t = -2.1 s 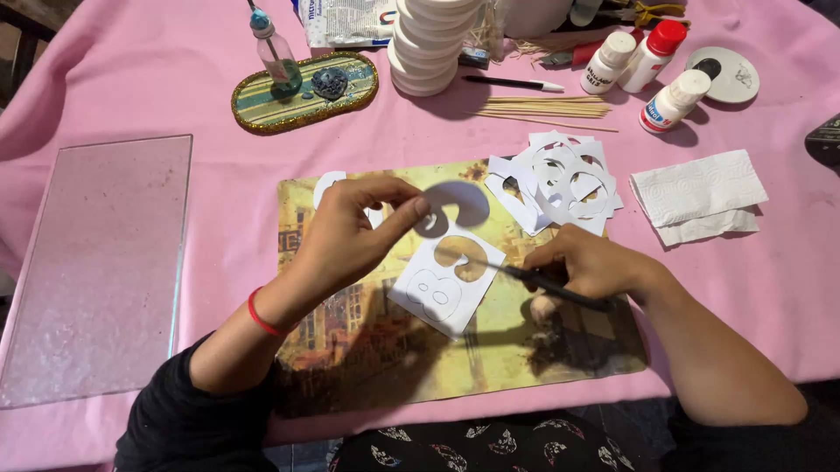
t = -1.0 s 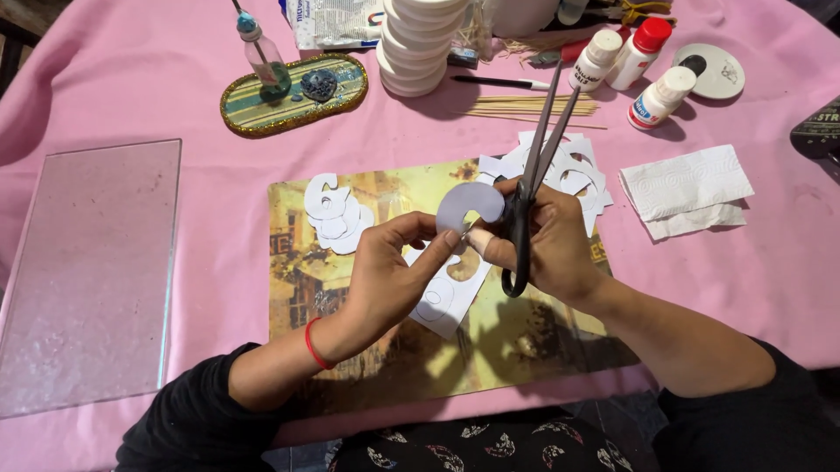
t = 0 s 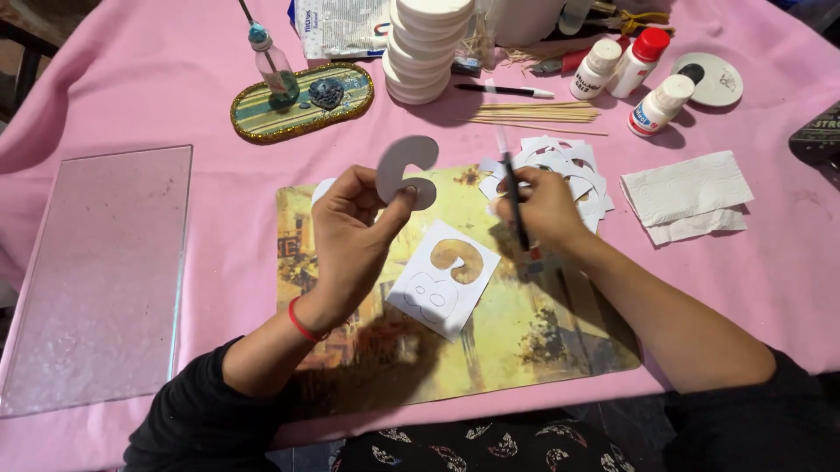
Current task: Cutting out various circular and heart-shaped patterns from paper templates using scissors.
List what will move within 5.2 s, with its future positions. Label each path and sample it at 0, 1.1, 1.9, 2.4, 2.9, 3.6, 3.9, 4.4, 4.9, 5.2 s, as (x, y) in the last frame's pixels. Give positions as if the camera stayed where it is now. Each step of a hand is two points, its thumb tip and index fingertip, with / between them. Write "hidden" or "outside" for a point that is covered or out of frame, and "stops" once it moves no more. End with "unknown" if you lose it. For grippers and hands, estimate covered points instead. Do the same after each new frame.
black-handled scissors: (511, 184) (544, 168) (530, 196) (536, 204) (569, 205) (490, 253) stops
paper number 6 cutout: (402, 168) (362, 228) (358, 231) (358, 231) (358, 231) (358, 231) (358, 231) (358, 231) (358, 231) hidden
white paper template sheet: (444, 279) (444, 279) (450, 301) (478, 233) (479, 206) (436, 187) (454, 188) (461, 185) (445, 187) (441, 182)
left hand: (416, 192)/(403, 183) (357, 224)/(357, 202) (446, 302)/(434, 273) (460, 231)/(437, 210) (472, 235)/(472, 234) (439, 209)/(438, 215) (451, 210)/(450, 222) (447, 223)/(406, 280) (441, 209)/(440, 226) (437, 208)/(434, 225)
right hand: (497, 210)/(500, 190) (534, 189)/(539, 173) (517, 213)/(520, 198) (491, 250)/(503, 222) (512, 229)/(529, 212) (479, 300)/(473, 288) (483, 294)/(477, 284) (478, 291)/(480, 282) (479, 282)/(481, 271) (481, 285)/(484, 277)

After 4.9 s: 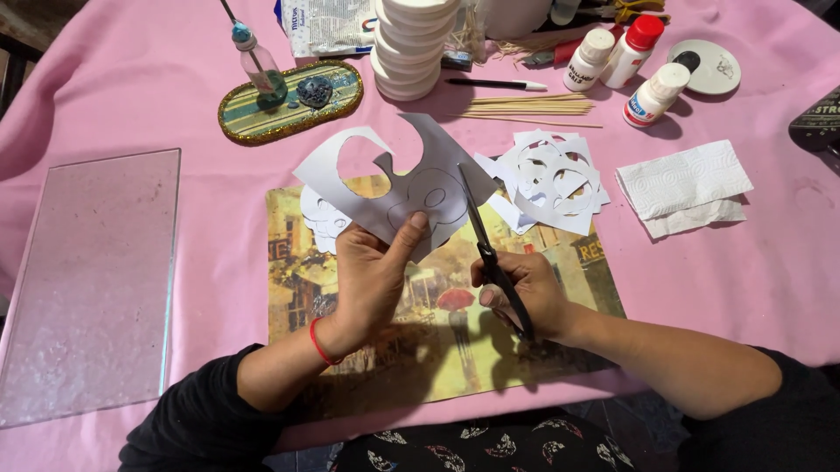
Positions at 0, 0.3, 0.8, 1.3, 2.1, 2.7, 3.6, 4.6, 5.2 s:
white paper template sheet: (399, 186) (398, 179) (400, 172) (405, 170) (410, 170) (418, 162) (412, 166) (417, 162) (425, 162)
left hand: (430, 208)/(430, 225) (425, 207)/(423, 224) (432, 205)/(424, 217) (432, 208)/(424, 213) (416, 219)/(413, 212) (430, 213)/(422, 207) (434, 211)/(428, 214) (420, 208)/(416, 206) (411, 203)/(404, 187)
right hand: (470, 280)/(474, 269) (473, 283)/(476, 275) (479, 291)/(480, 284) (480, 296)/(481, 285) (482, 307)/(490, 292) stops

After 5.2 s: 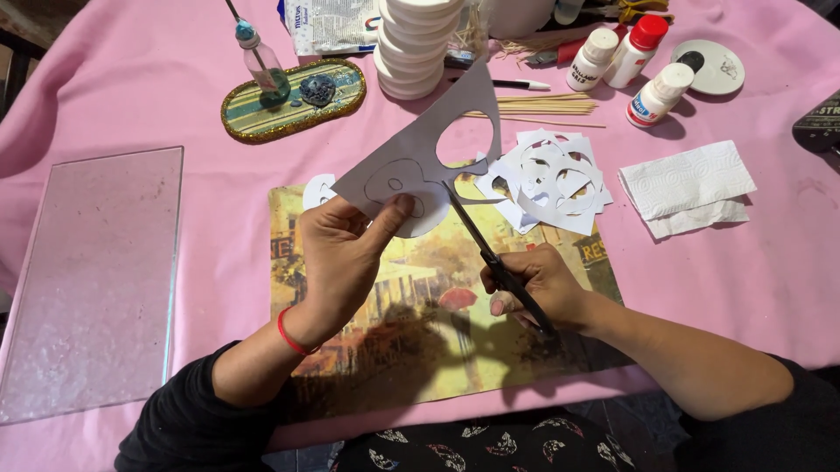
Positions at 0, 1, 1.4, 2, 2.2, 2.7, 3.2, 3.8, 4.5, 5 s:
white paper template sheet: (427, 160) (439, 173) (443, 181) (443, 184) (439, 174) (446, 184) (443, 184) (449, 184) (454, 191) (444, 205)
left hand: (413, 201)/(405, 185) (406, 194)/(399, 185) (405, 192)/(400, 188) (416, 203)/(409, 197) (433, 215)/(425, 210) (449, 234)/(443, 236) (447, 232)/(442, 236) (434, 217)/(436, 223) (426, 216)/(424, 209) (420, 212)/(418, 212)
right hand: (482, 300)/(489, 290) (481, 317)/(493, 300) (482, 318)/(494, 300) (484, 315)/(493, 298) (493, 319)/(493, 305) (495, 324)/(489, 314) (490, 320)/(487, 306) (489, 317)/(485, 299) (493, 307)/(490, 292) (491, 314)/(496, 301)

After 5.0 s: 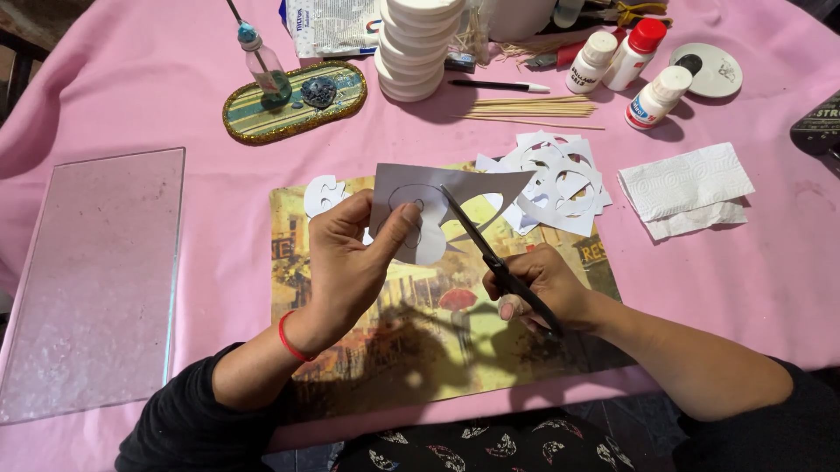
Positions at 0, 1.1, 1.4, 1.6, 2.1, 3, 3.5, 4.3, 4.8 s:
white paper template sheet: (444, 203) (433, 210) (431, 210) (428, 214) (427, 220) (420, 229) (422, 214) stops

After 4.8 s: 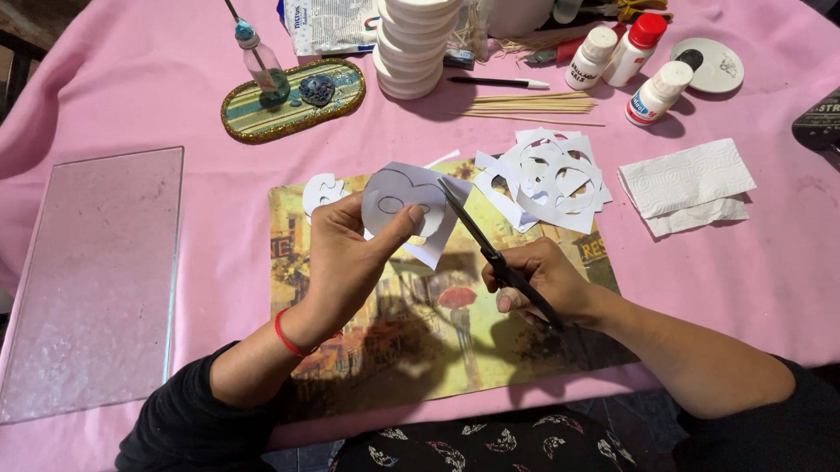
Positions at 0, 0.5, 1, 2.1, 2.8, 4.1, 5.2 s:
black-handled scissors: (492, 256) (491, 255) (490, 256) (489, 260) (489, 263) (489, 269) (481, 279)
white paper template sheet: (424, 215) (428, 215) (415, 201) (414, 201) (414, 206) (434, 224) (443, 253)
left hand: (430, 211)/(421, 205) (431, 216)/(422, 207) (419, 201)/(415, 194) (409, 196)/(404, 181) (409, 202)/(404, 192) (441, 220)/(430, 215) (451, 220)/(448, 240)
right hand: (484, 298)/(490, 286) (484, 301)/(490, 289) (487, 296)/(491, 287) (486, 303)/(496, 296) (485, 307)/(494, 295) (497, 317)/(494, 312) (483, 325)/(478, 320)

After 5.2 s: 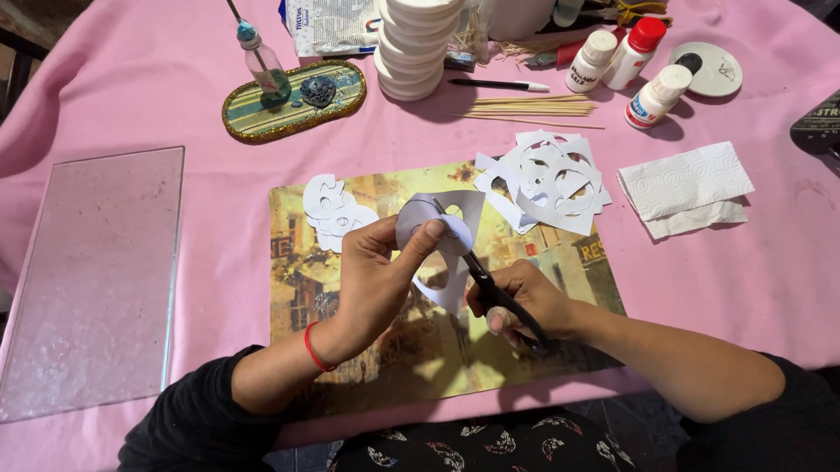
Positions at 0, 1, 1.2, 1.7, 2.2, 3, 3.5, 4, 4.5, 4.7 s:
black-handled scissors: (482, 278) (484, 274) (484, 272) (486, 268) (487, 267) (487, 267) (491, 264) (517, 215) (541, 207) (540, 226)
white paper template sheet: (444, 252) (440, 248) (440, 245) (434, 231) (431, 230) (433, 244) (423, 253) (471, 218) (422, 166) (422, 166)
paper number 8 cutout: hidden hidden hidden hidden hidden (410, 233) (402, 236) (405, 221) (437, 227) (448, 243)
left hand: (452, 220)/(448, 239) (427, 209)/(434, 219) (428, 213)/(432, 222) (425, 210)/(428, 220) (428, 212)/(427, 219) (429, 215)/(425, 222) (425, 221)/(418, 230) (425, 204)/(420, 207) (438, 210)/(420, 205) (457, 230)/(437, 217)
right hand: (483, 324)/(479, 319) (478, 312)/(480, 302) (479, 313)/(481, 303) (479, 307)/(486, 299) (482, 312)/(491, 303) (482, 308)/(493, 304) (487, 298)/(502, 294) (506, 241)/(512, 257) (489, 236)/(500, 211) (477, 266)/(494, 232)

